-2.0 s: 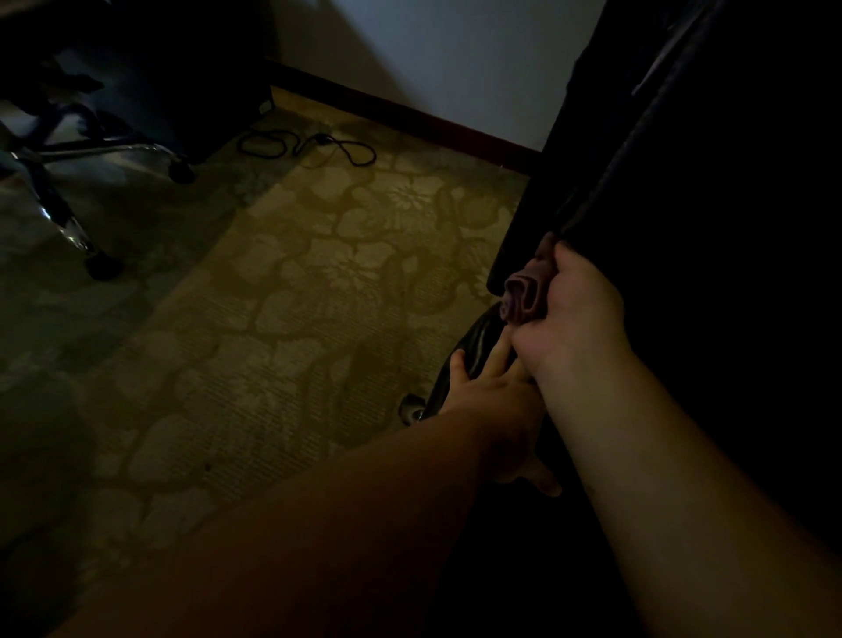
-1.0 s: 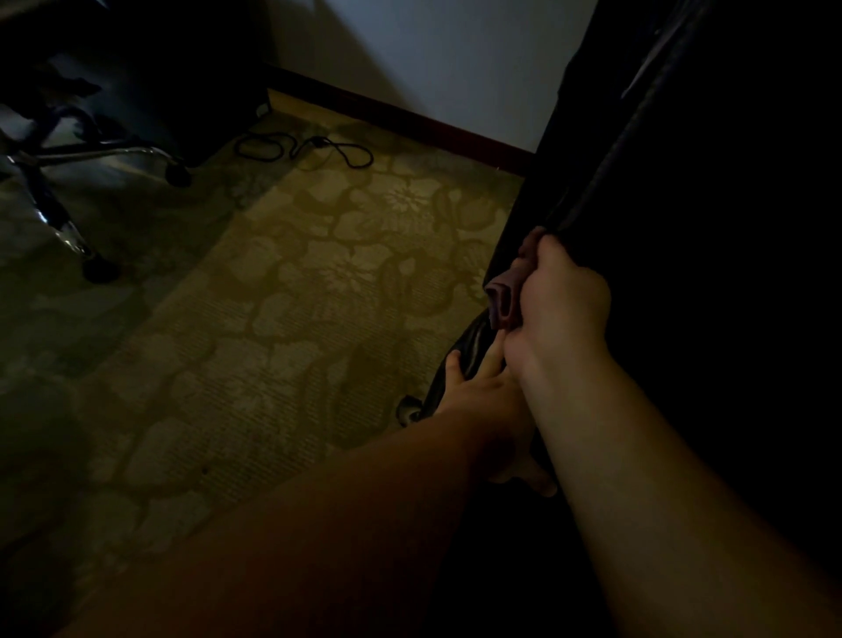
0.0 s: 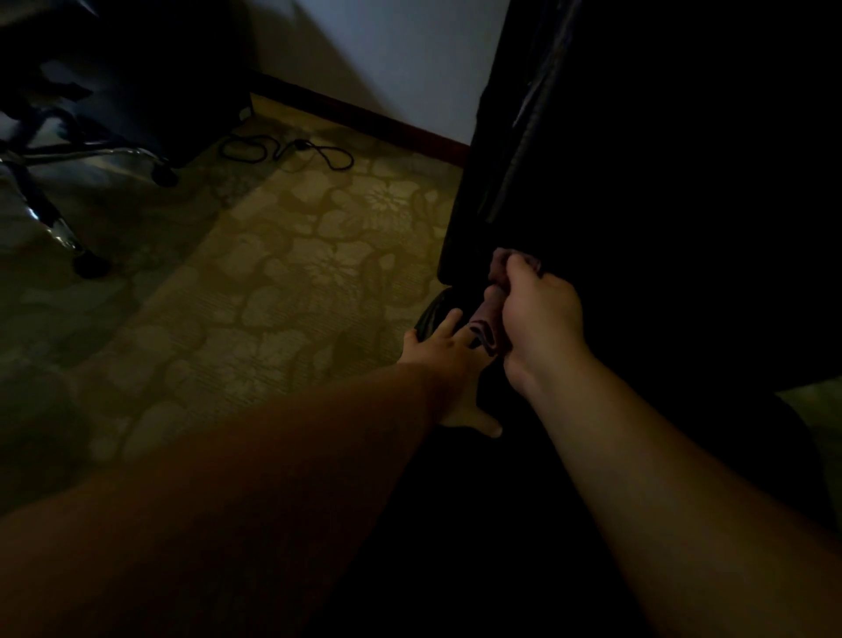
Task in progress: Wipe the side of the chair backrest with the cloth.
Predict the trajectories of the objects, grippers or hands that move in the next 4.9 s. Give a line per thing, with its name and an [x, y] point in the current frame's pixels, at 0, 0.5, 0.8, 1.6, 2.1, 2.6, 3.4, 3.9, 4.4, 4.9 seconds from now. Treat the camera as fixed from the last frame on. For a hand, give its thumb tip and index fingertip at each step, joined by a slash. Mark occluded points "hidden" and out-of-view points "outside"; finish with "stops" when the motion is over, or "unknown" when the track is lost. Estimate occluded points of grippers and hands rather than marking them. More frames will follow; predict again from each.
purple cloth: [495, 300] [422, 405] [384, 498] [506, 567] [547, 613] [527, 564] [505, 558] [476, 472] [428, 427] [438, 440]
black swivel office chair: [625, 250] [546, 300] [476, 340] [532, 357] [561, 421] [576, 447] [562, 426] [526, 313] [512, 292] [516, 314]
left hand: [499, 430]/[497, 340] [459, 500]/[440, 390] [428, 601]/[421, 468] [451, 631]/[475, 515] outside/[430, 537] [442, 565]/[361, 454] [377, 514]/[336, 430] [353, 402]/[330, 323] [349, 369]/[335, 304] [372, 473]/[357, 407]
right hand: [510, 257]/[487, 258] [423, 348]/[414, 353] [386, 442]/[374, 433] [508, 525]/[512, 488] [546, 581]/[549, 515] [530, 530]/[528, 497] [505, 514]/[501, 497] [480, 446]/[478, 422] [435, 389]/[433, 374] [428, 395]/[420, 390]

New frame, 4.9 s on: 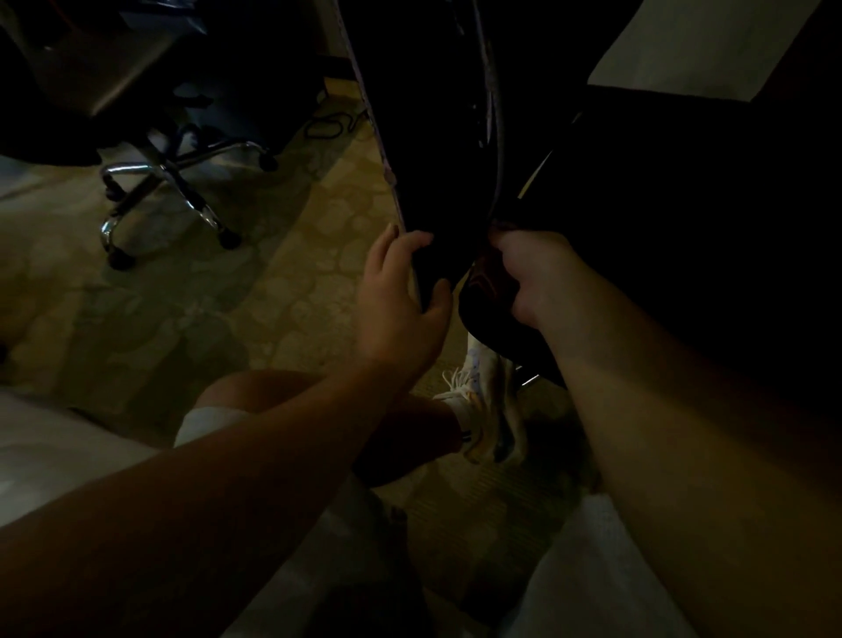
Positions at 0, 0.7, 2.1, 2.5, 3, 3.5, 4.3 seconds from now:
purple cloth: [491, 270] [494, 275] [488, 263] [486, 257] [499, 249] stops
black swivel office chair: [533, 145] [537, 143] [550, 136] [552, 133] [556, 128] [557, 129] [562, 119]
left hand: [442, 281]/[428, 235] [434, 292]/[427, 208] [427, 268]/[433, 178] [429, 269]/[432, 174] [422, 266]/[433, 176] [423, 264]/[434, 174] [434, 258]/[434, 177]
right hand: [479, 232]/[474, 236] [475, 244]/[470, 243] [476, 241]/[467, 239] [471, 231]/[459, 236] [479, 222]/[478, 218] [481, 219]/[477, 220] [487, 213]/[483, 217]

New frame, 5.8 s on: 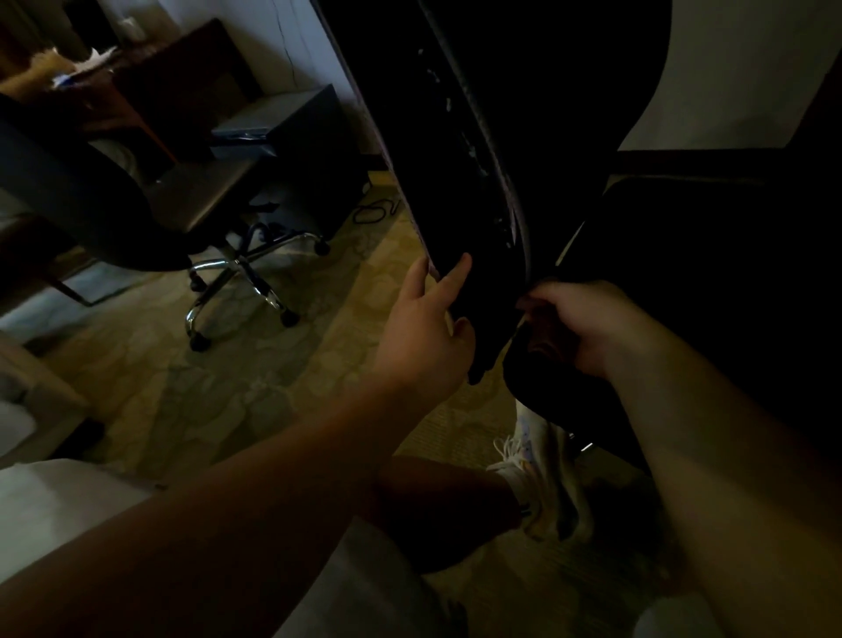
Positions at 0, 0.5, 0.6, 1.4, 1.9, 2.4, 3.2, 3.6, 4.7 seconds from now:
purple cloth: [543, 329] [546, 320] [544, 322] [542, 319] [537, 319] [540, 318] [469, 358] [476, 352] [469, 348]
black swivel office chair: [568, 197] [567, 193] [564, 192] [566, 183] [569, 181] [568, 188] [571, 224] [575, 215] [561, 203]
left hand: [461, 316]/[464, 248] [460, 311]/[462, 247] [461, 306]/[460, 240] [462, 311]/[460, 237] [463, 312]/[460, 235] [455, 307]/[458, 234] [408, 307]/[417, 253] [409, 307]/[416, 252] [410, 289]/[402, 229]
right hand: [523, 295]/[515, 303] [522, 289]/[515, 298] [523, 292]/[515, 300] [522, 285]/[516, 294] [523, 285]/[514, 293] [523, 283]/[516, 284] [461, 321]/[455, 326] [475, 320]/[472, 316] [462, 312]/[465, 308]

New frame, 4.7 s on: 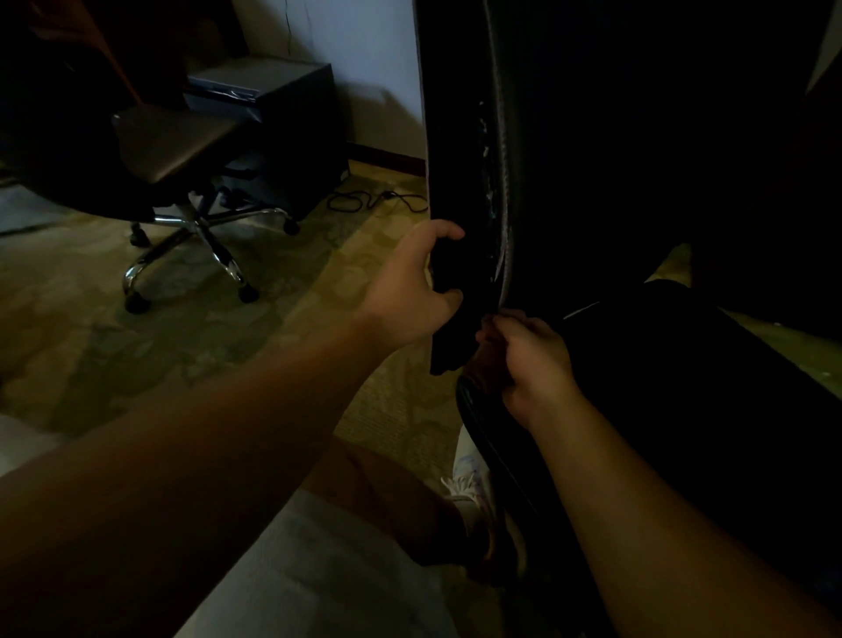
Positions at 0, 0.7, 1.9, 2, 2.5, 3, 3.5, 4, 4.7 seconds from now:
purple cloth: [492, 353] [498, 355] [492, 356] [503, 347] [508, 346] [503, 343] [497, 342] [502, 339] [499, 334]
right hand: [491, 321]/[493, 317] [493, 324]/[492, 322] [487, 322]/[478, 321] [505, 316]/[496, 314] [509, 316]/[509, 312] [509, 314]/[505, 311] [502, 314]/[503, 310] [504, 313]/[506, 309] [502, 303]/[499, 302]

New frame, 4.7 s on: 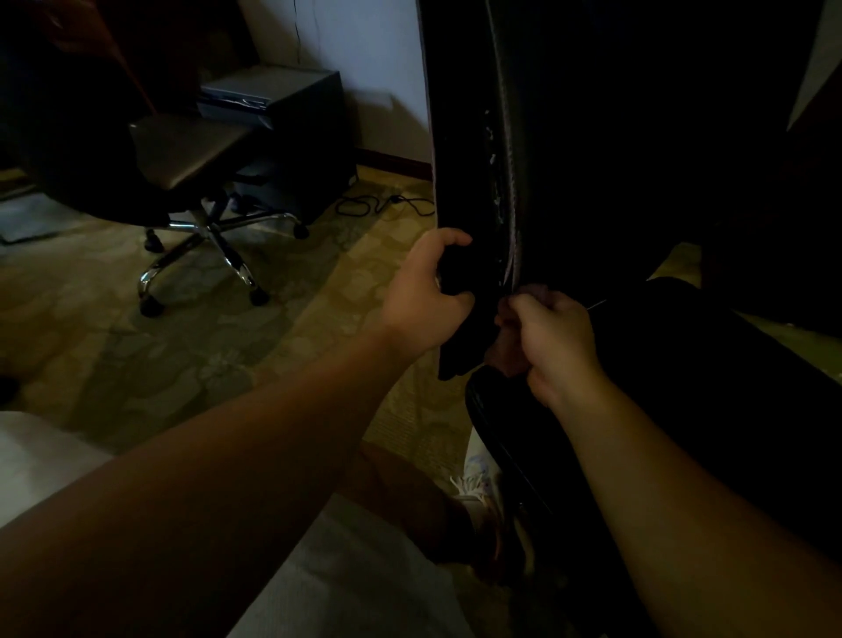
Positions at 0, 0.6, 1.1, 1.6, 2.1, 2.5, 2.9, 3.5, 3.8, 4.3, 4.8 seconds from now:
purple cloth: [509, 332] [513, 329] [511, 324] [513, 320] [516, 316] [506, 319] [521, 314] [497, 321] [489, 323] [476, 338] [472, 333]
left hand: [467, 295]/[465, 244] [467, 295]/[464, 245] [468, 293]/[466, 243] [468, 293]/[466, 243] [468, 293]/[466, 243] [468, 295]/[468, 245] [464, 294]/[467, 245] [465, 295]/[467, 245] [463, 294]/[467, 244] [463, 291]/[467, 242] [462, 271]/[470, 243]
right hand: [511, 301]/[508, 300] [511, 301]/[508, 301] [518, 295]/[515, 293] [521, 288]/[519, 290] [524, 286]/[521, 288] [515, 288]/[517, 287] [535, 282]/[530, 283] [503, 285]/[506, 285] [497, 289]/[502, 291] [483, 300]/[470, 302] [472, 288]/[459, 291]

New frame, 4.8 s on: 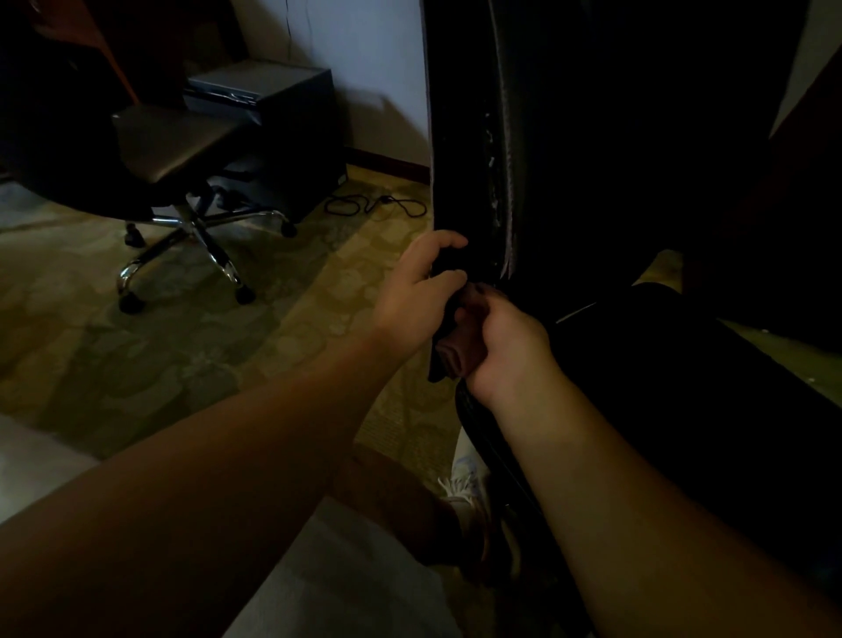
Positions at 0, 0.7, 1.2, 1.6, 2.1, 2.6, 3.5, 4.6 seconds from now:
purple cloth: [464, 334] [469, 329] [473, 310] [473, 316] [476, 308] [504, 340] [504, 310] [531, 297]
left hand: [456, 273]/[465, 244] [458, 268]/[468, 246] [456, 267]/[469, 245] [459, 271]/[469, 247] [463, 270]/[470, 245] [460, 272]/[467, 248] [462, 285]/[466, 248] [458, 309]/[464, 264]
right hand: [465, 289]/[452, 292] [472, 286]/[454, 284] [474, 277]/[462, 267] [479, 283]/[474, 275] [484, 271]/[472, 262] [513, 299]/[504, 303] [506, 282]/[506, 285] [530, 278]/[526, 284]

